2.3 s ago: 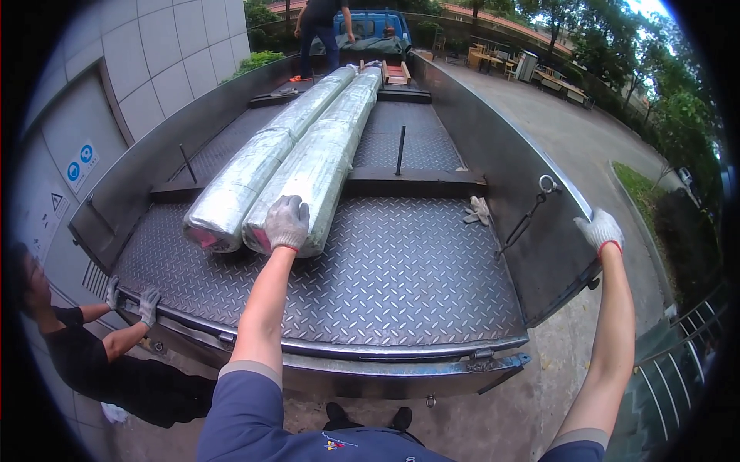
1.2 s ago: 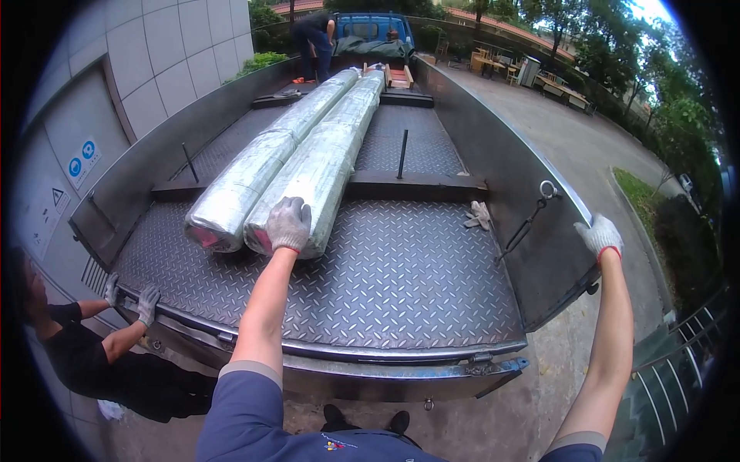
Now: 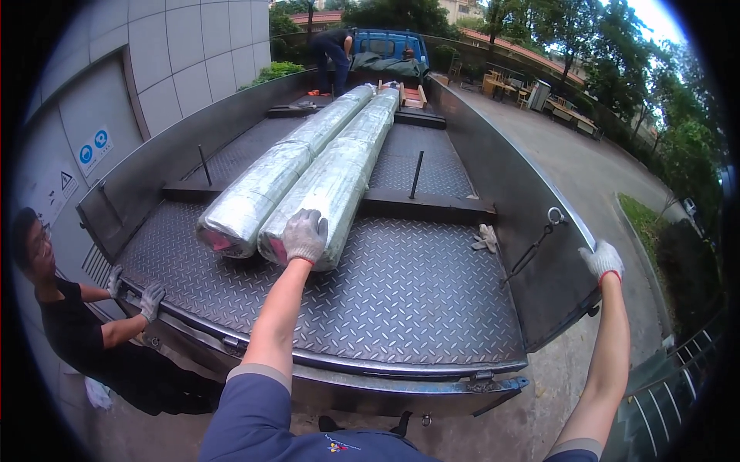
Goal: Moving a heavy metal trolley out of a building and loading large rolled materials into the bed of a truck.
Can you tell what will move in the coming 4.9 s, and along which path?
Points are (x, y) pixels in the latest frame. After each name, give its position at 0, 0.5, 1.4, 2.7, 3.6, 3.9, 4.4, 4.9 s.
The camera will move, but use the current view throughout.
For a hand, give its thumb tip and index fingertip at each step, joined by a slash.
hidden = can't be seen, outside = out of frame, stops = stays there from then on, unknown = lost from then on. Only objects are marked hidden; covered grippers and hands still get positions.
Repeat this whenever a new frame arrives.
left hand: (324, 221)/(318, 219) (334, 219)/(328, 217) (361, 371)/(351, 362) (359, 361)/(353, 356) (350, 339)/(343, 333) stops
right hand: (582, 252)/(596, 249) (590, 249)/(603, 248) (604, 256)/(607, 253) (606, 261)/(610, 254) (599, 253)/(603, 245) stops

